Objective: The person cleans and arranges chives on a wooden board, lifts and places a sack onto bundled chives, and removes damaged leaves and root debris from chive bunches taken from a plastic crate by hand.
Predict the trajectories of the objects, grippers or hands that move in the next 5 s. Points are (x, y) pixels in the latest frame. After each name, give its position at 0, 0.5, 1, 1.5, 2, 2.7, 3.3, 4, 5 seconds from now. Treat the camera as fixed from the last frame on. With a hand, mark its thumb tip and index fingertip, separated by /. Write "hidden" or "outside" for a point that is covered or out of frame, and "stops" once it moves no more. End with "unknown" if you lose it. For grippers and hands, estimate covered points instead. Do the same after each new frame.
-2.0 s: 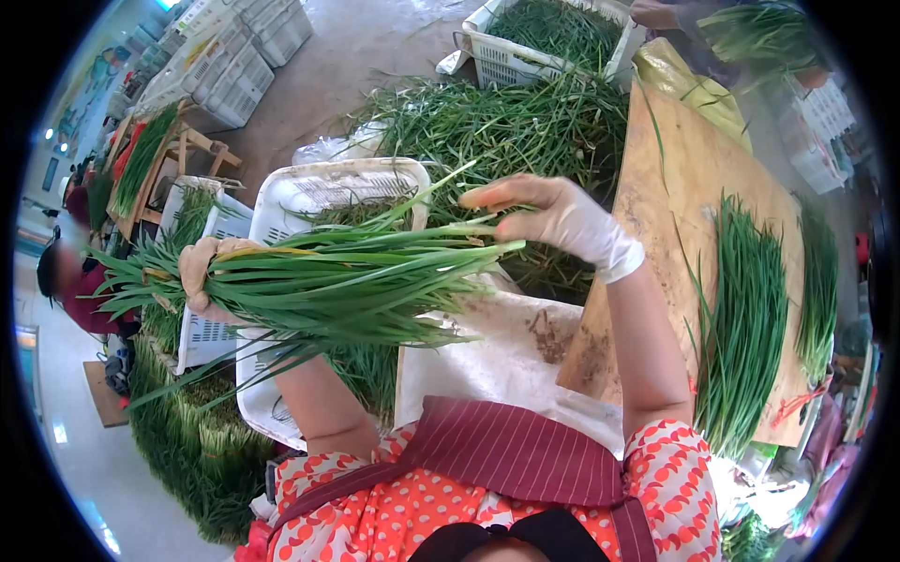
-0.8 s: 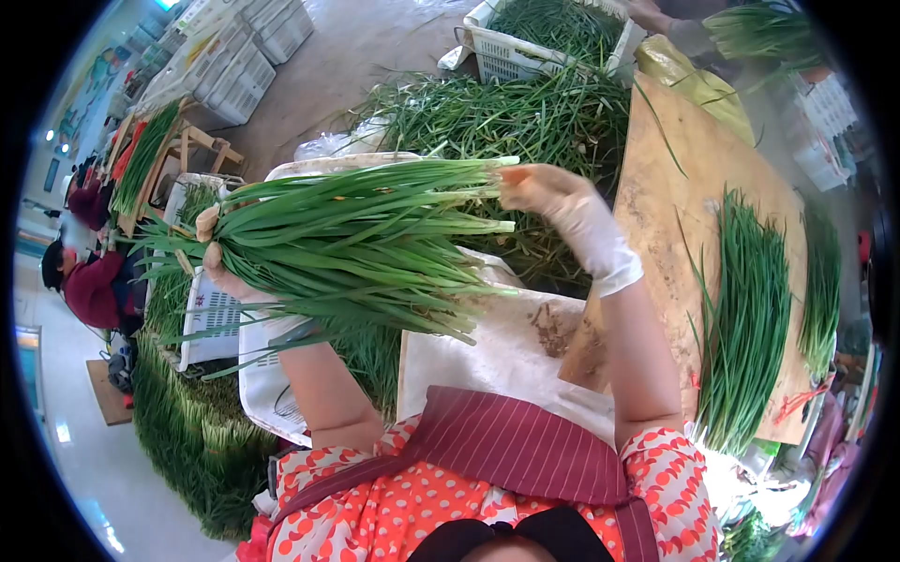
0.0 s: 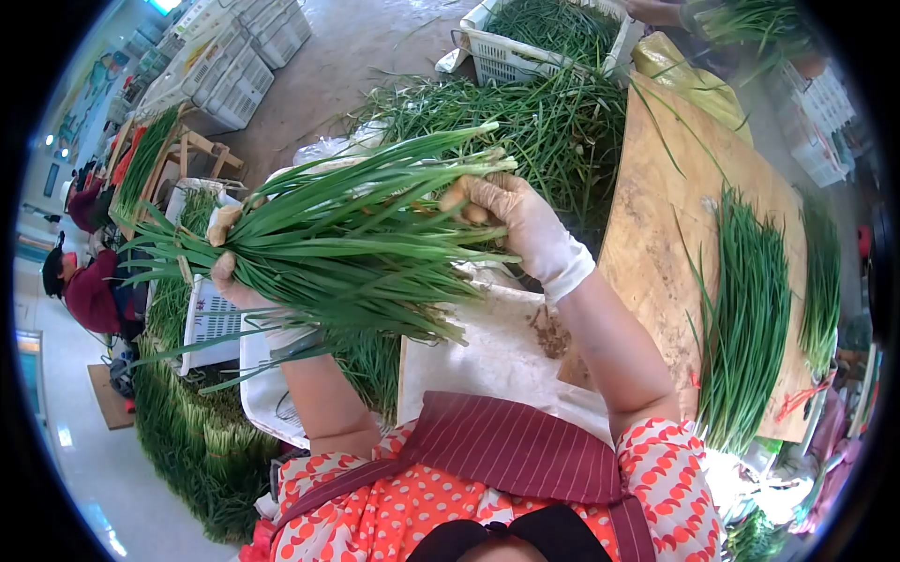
bunch of green chives: (337, 239) (328, 248) (325, 248) (320, 248) (320, 238) (328, 233) (358, 222) (369, 229) (355, 226)
left hand: (224, 265)/(216, 243) (212, 257)/(212, 235) (207, 261)/(204, 220) (209, 264)/(203, 229) (215, 249)/(211, 230) (219, 245)/(214, 224) (251, 221)/(251, 201) (259, 225)/(256, 206) (246, 222)/(248, 197)
right hand: (461, 180)/(448, 204) (621, 137)/(602, 160) (463, 186)/(447, 178) (526, 153)/(519, 125) (519, 149)/(496, 151) (553, 174)/(542, 173) (527, 168)/(495, 166) (515, 146)/(496, 151) (581, 113)/(560, 105)

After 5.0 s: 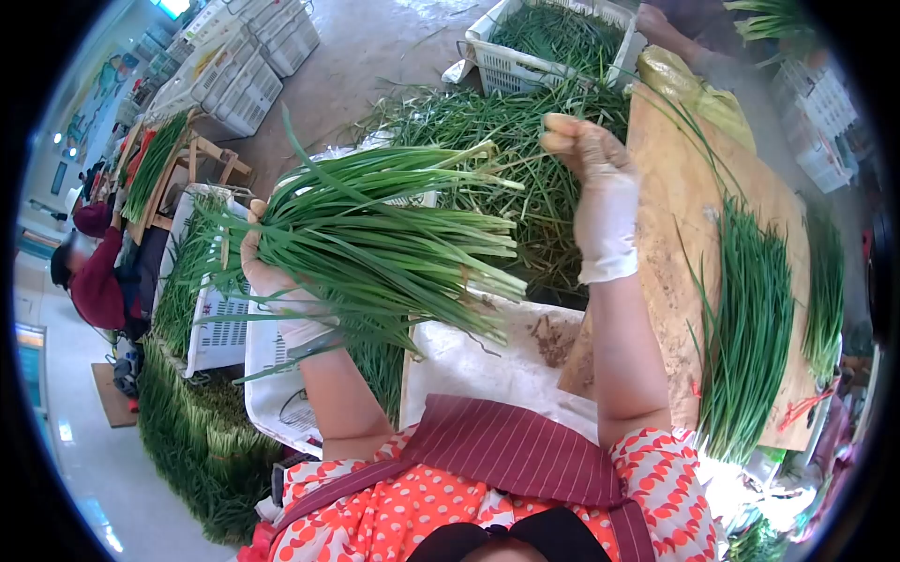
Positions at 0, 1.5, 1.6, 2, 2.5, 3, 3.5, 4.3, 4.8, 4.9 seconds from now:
bunch of green chives: (360, 236) (333, 220) (337, 216) (329, 213) (338, 205) (337, 210) (335, 220) (363, 217) (353, 222) (356, 220)
left hand: (255, 230)/(256, 205) (238, 245)/(240, 224) (237, 243)/(240, 220) (241, 240)/(243, 213) (226, 228)/(226, 200) (223, 230)/(232, 199) (219, 242)/(230, 211) (250, 225)/(255, 206) (248, 237)/(252, 218) (250, 239)/(256, 216)
right hand: (578, 126)/(558, 118) (351, 516)/(321, 484) (356, 544)/(323, 510) (416, 235)/(440, 178) (438, 178)/(420, 185) (445, 195)/(434, 163) (536, 148)/(540, 130) (481, 142)/(487, 153) (604, 132)/(610, 127) (552, 144)/(560, 123)

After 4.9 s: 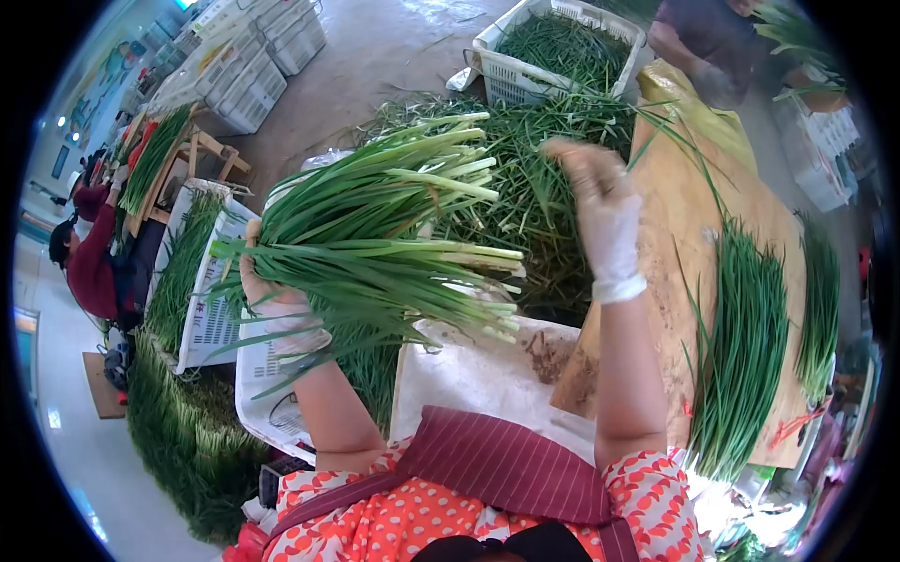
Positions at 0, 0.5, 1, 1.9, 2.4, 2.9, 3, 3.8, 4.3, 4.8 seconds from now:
bunch of green chives: (356, 229) (364, 239) (372, 244) (353, 240) (347, 243) (311, 267) (289, 259) (354, 212) (356, 207) (356, 195)
left hand: (247, 243)/(254, 219) (248, 236)/(251, 212) (259, 241)/(265, 216) (239, 247)/(245, 227) (230, 245)/(239, 219) (214, 272)/(226, 250) (220, 270)/(232, 251) (236, 231)/(243, 207) (239, 235)/(247, 210) (246, 220)/(248, 196)
right hand: (558, 164)/(568, 142) (461, 190)/(458, 173) (551, 136)/(529, 150) (572, 152)/(558, 146) (523, 233)/(518, 211) (349, 490)/(269, 473) (397, 323)/(329, 262) (444, 244)/(452, 223) (500, 267)/(487, 256) (515, 223)/(497, 203)

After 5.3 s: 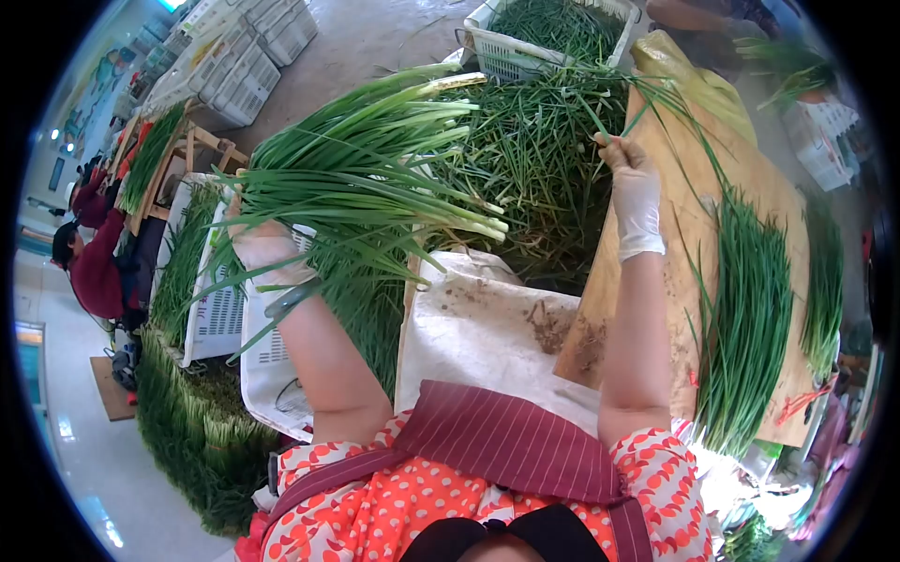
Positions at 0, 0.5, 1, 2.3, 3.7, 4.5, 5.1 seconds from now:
bunch of green chives: (346, 169) (352, 165) (346, 158) (356, 152) (337, 181) (353, 173) (351, 176)
left hand: (236, 200)/(241, 175) (244, 188)/(250, 165) (245, 177)/(251, 159) (243, 169)/(247, 148) (224, 205)/(236, 182) (235, 199)/(240, 174) (231, 205)/(242, 181)
right hand: (603, 134)/(598, 129) (524, 134)/(504, 130) (452, 212)/(453, 188) (488, 181)/(476, 152) (557, 156)/(564, 136) (463, 140)/(446, 149) (493, 121)/(490, 116)

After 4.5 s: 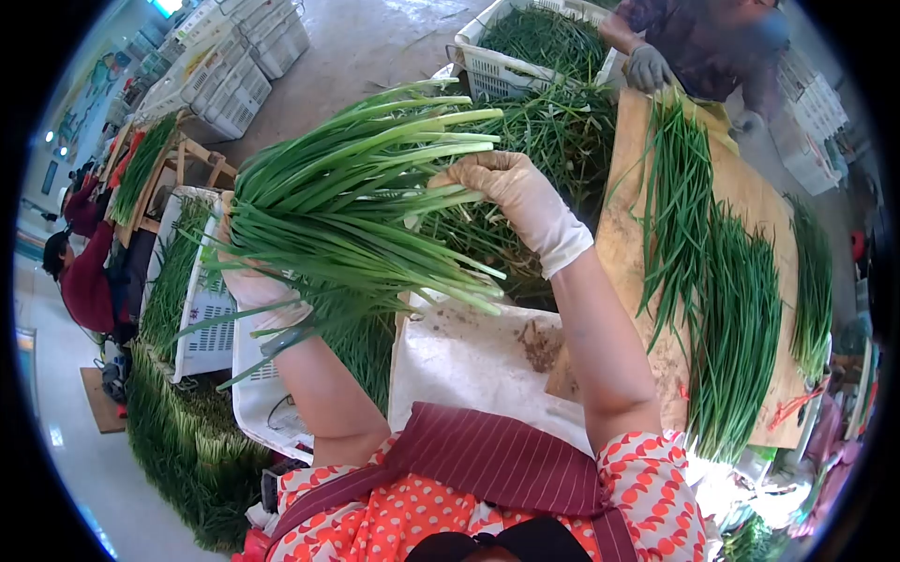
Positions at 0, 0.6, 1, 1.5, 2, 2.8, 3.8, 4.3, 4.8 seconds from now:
left hand: (229, 222)/(233, 196) (224, 227)/(235, 203) (224, 226)/(236, 204) (220, 226)/(229, 201) (221, 212)/(230, 186) (215, 210)/(226, 187) (233, 226)/(244, 206) stops
right hand: (456, 168)/(439, 176) (485, 147)/(482, 140) (440, 166)/(434, 158) (501, 157)/(500, 152) (465, 150)/(454, 150) (425, 195)/(425, 188) (465, 159)/(448, 161) (454, 185)/(447, 190) (473, 188)/(468, 179)

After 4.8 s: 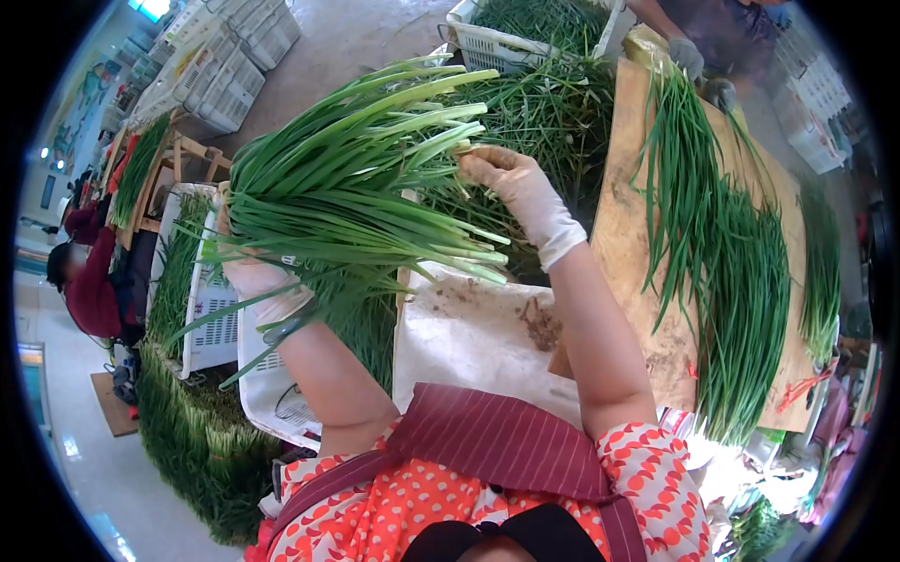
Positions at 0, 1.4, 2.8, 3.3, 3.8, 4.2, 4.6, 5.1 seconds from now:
bunch of green chives: (346, 180) (344, 171) (308, 121) (322, 116) (327, 121) (345, 131) (344, 143) (358, 149)
left hand: (227, 216)/(229, 193) (214, 208)/(225, 182) (196, 155)/(208, 136) (203, 160)/(207, 136) (213, 163)/(222, 142) (219, 167)/(226, 149) (227, 169)/(234, 150) (237, 178)/(250, 158)
right hand: (463, 162)/(459, 153) (433, 202)/(437, 188) (449, 234)/(457, 197) (418, 232)/(408, 208) (499, 189)/(505, 177) (458, 157)/(445, 169) (604, 152)/(592, 140) (546, 234)/(543, 193)

